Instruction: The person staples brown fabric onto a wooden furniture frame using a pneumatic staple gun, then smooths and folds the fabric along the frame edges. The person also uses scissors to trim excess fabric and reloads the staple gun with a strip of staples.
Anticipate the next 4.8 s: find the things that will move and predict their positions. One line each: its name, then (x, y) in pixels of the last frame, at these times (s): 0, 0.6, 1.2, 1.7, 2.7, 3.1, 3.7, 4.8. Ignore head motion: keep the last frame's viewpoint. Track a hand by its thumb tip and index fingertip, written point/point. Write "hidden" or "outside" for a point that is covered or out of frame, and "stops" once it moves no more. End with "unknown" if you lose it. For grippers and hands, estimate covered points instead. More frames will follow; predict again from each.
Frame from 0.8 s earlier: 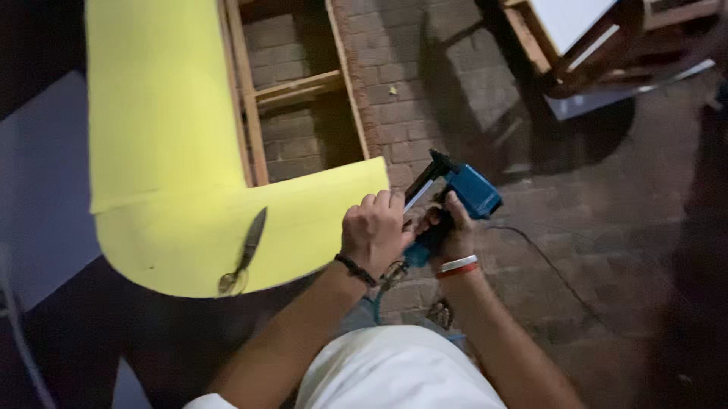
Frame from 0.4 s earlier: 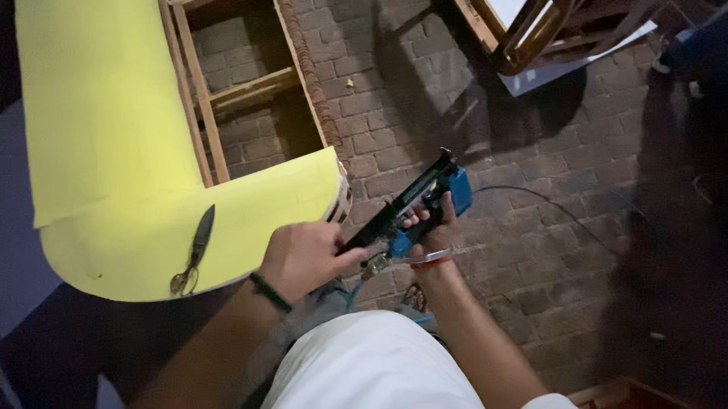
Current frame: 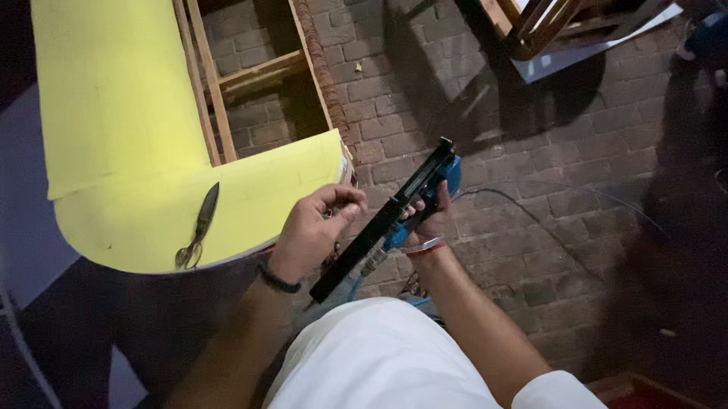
blue pneumatic staple gun: (421, 198) (417, 204) (416, 213) (395, 205) (361, 193) (309, 179) (273, 189) (265, 187)
strip of metal staples: (339, 209) hidden hidden (337, 225) (290, 235) (277, 237) (218, 271) (352, 178)
left hand: (357, 210)/(361, 199) (398, 229)/(379, 207) (373, 225)/(372, 212) (354, 210)/(359, 217) (331, 189)/(334, 187) (274, 240)/(274, 226) (225, 266)/(224, 262) (347, 183)/(356, 171)
right hand: (448, 179)/(423, 201) (438, 193)/(411, 208) (440, 198)/(413, 211) (418, 190)/(397, 206) (372, 183)/(369, 189) (321, 200)/(312, 166) (292, 199)/(270, 193) (354, 185)/(356, 172)

